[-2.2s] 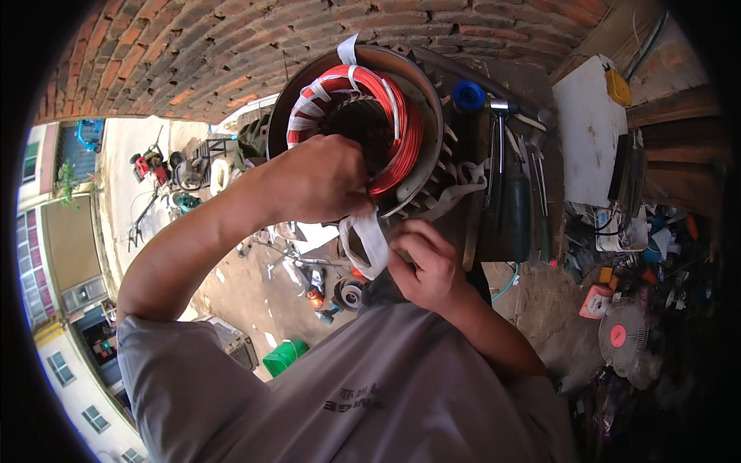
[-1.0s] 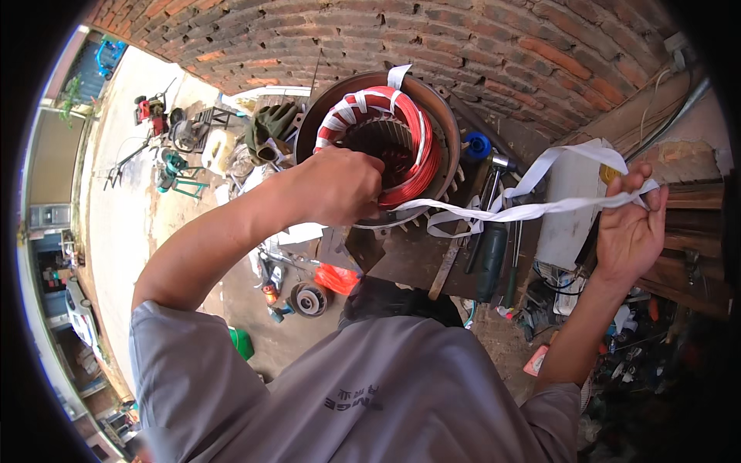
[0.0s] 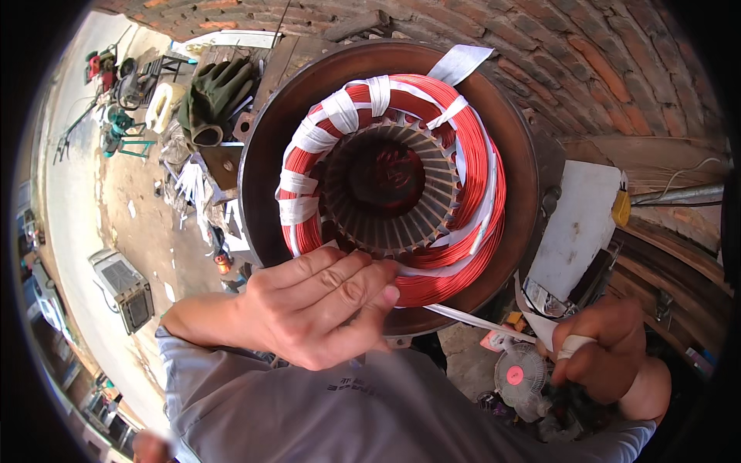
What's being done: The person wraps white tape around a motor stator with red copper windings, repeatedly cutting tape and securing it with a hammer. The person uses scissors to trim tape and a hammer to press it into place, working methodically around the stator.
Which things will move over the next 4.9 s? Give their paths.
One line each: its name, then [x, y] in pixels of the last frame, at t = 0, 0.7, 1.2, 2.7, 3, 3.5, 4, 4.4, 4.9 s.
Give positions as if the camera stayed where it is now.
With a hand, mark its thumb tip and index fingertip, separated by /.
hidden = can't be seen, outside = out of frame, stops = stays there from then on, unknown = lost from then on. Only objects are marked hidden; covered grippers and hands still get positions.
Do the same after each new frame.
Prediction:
long white binding tape: [498, 328] [503, 316] [512, 356] [352, 373] [351, 357] [364, 351] [376, 326] [370, 340] [380, 353]
left hand: [394, 322]/[370, 290] [388, 296]/[367, 295] [397, 396]/[370, 366] [306, 395]/[318, 384] [328, 380]/[326, 391] [354, 376]/[361, 385] [381, 343]/[371, 328] [365, 365]/[380, 358] [357, 379]/[366, 346]
right hand: [555, 368]/[549, 363] [617, 309]/[581, 348] [568, 418]/[567, 402] [401, 341]/[385, 333] [384, 331]/[362, 314] [360, 346]/[353, 336] [366, 380]/[373, 377] [380, 316]/[364, 301] [377, 374]/[371, 369]

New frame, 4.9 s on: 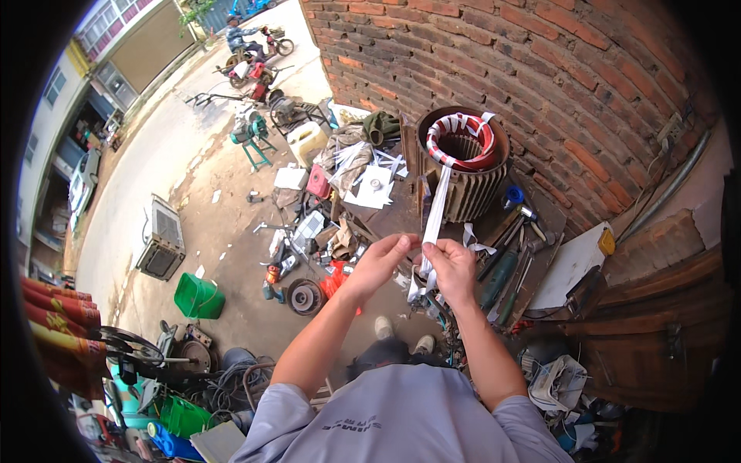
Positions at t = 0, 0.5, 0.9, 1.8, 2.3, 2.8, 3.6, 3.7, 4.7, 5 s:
long white binding tape: [433, 226] [397, 246] [372, 258] [332, 296] [345, 240] [328, 254] [355, 260] [352, 272] [305, 292] [322, 299]
left hand: [410, 243]/[418, 247] [382, 281]/[386, 291] [338, 308]/[346, 316] [279, 333]/[278, 319] [336, 276]/[331, 260] [296, 315]/[298, 314] [324, 316]/[331, 323] [319, 325]/[329, 334] [235, 204]/[251, 193] [246, 193]/[260, 184]
right hand: [424, 245]/[419, 251] [412, 296]/[407, 291] [413, 193]/[401, 199] [360, 222]/[353, 225] [327, 260]/[330, 264] [319, 248]/[318, 250] [338, 281]/[337, 287] [340, 292]/[335, 288] [420, 407]/[421, 410] [446, 425]/[451, 425]

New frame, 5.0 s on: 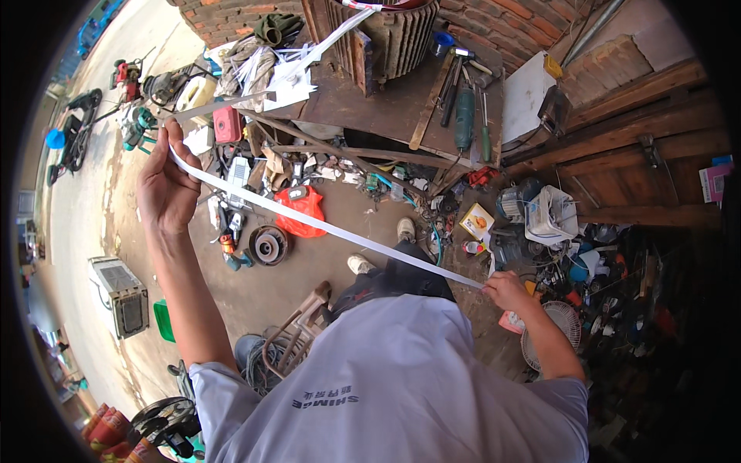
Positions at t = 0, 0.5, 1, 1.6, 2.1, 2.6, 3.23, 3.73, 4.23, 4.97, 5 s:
long white binding tape: [295, 215] [334, 220] [434, 114] [407, 31] [365, 47] [365, 40] [373, 39] [373, 37] [373, 36] [416, 28] [417, 27]
thin red lacing wire: hidden hidden hidden [445, 58] [430, 44] [428, 24] [441, 18] hidden hidden hidden hidden
left hand: [154, 142]/[166, 121] [173, 186]/[180, 168] [254, 139]/[262, 146] [418, 39]/[430, 47] [436, 41]/[451, 59] [396, 21]/[407, 27] [379, 31]/[395, 37] [371, 31]/[389, 35] [366, 27]/[382, 28] [383, 29]/[381, 30] [381, 25]/[379, 25]
right hand: [482, 291]/[485, 289] [549, 244]/[551, 241] [611, 140]/[603, 117] [453, 85]/[477, 78] [451, 54]/[433, 31] [453, 38]/[443, 17] [443, 14]/[443, 19] [431, 27]/[424, 15] [429, 26]/[422, 15] [416, 32]/[411, 25] [417, 31]/[411, 21]

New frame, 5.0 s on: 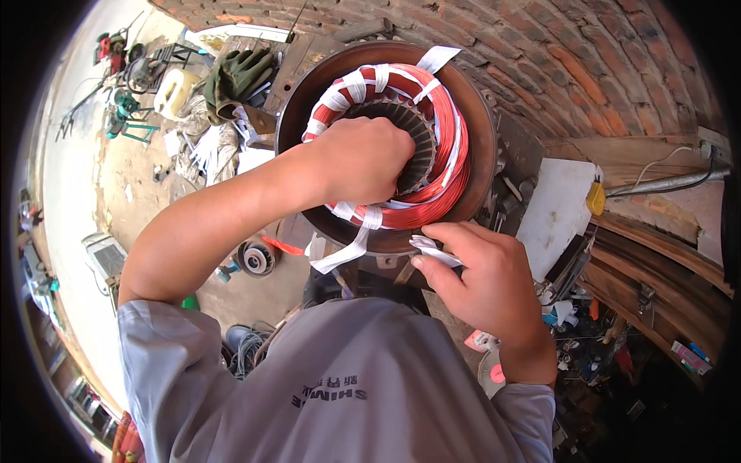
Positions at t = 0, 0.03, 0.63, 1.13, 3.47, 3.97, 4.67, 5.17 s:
long white binding tape: [431, 249] [432, 259] [439, 276] [505, 380] [592, 194] [551, 253] [538, 280] [462, 268]
right hand: [429, 258]/[428, 234] [430, 266]/[427, 235] [447, 328]/[441, 262] unknown

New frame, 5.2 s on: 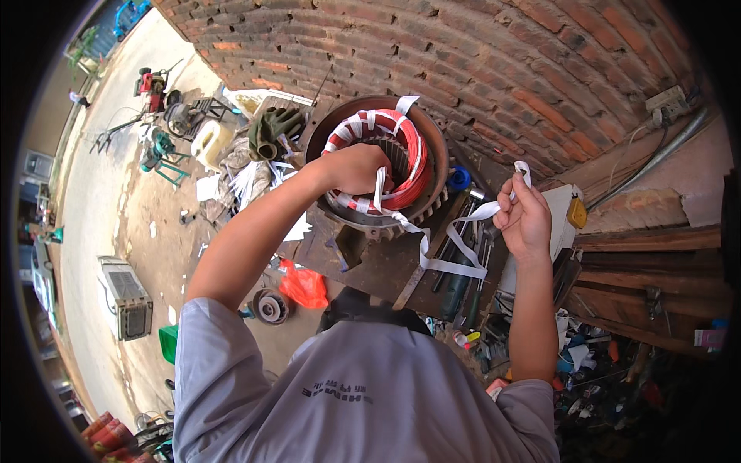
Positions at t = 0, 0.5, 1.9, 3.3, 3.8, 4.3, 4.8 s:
long white binding tape: [446, 266] [431, 234] [400, 189] [380, 245] [374, 241] [389, 237] [398, 234]
soft-faced mallet with steel handle: [470, 215] [470, 215] [470, 215] [470, 215] [466, 220] [470, 226] [531, 245]
left hand: [384, 185]/[379, 183] [389, 152]/[382, 163] [395, 170]/[397, 172] [381, 240]/[372, 235] [384, 243]/[369, 238] [396, 250]/[378, 249] [401, 259]/[389, 257]
right hand: [520, 173]/[507, 186] [507, 194]/[496, 205] [397, 179]/[394, 198] [422, 289]/[422, 283] [441, 274]/[446, 283] [460, 249]/[457, 251] [520, 270]/[516, 271]

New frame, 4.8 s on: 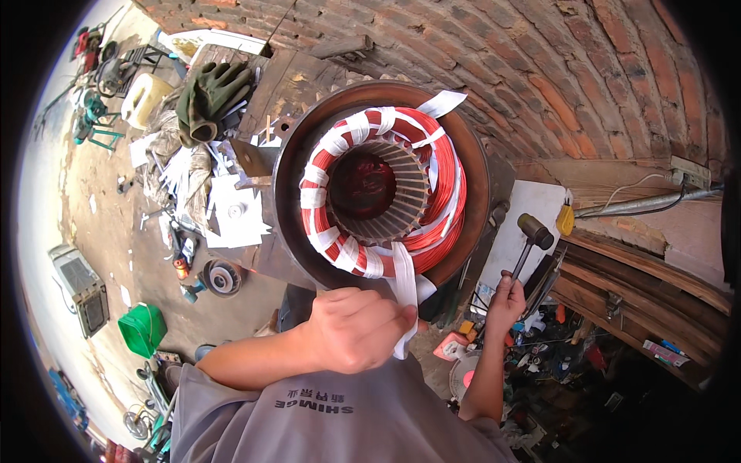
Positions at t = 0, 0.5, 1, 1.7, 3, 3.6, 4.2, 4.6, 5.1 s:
long white binding tape: [405, 284] [412, 282] [415, 281] [415, 283] [411, 289] [386, 293] [383, 291] [405, 284] [402, 295]
soft-faced mallet with steel handle: [522, 257] [473, 163] [478, 137] [488, 116] [457, 226] [479, 212] [461, 224] [470, 241] [470, 241]
left hand: [410, 315]/[399, 319] [418, 315]/[390, 329] [420, 318]/[398, 326] [421, 322]/[405, 326] [415, 325]/[391, 334] [396, 312]/[382, 312] [373, 315]/[375, 310] [411, 337]/[416, 337] [376, 269]/[391, 242]
right hand: [505, 277]/[499, 273] [533, 193]/[496, 150] [529, 187]/[486, 131] [561, 192]/[487, 151] [524, 255]/[477, 218] [469, 236]/[477, 218] [451, 252]/[456, 240] [414, 291]/[404, 293] [414, 307]/[411, 329]

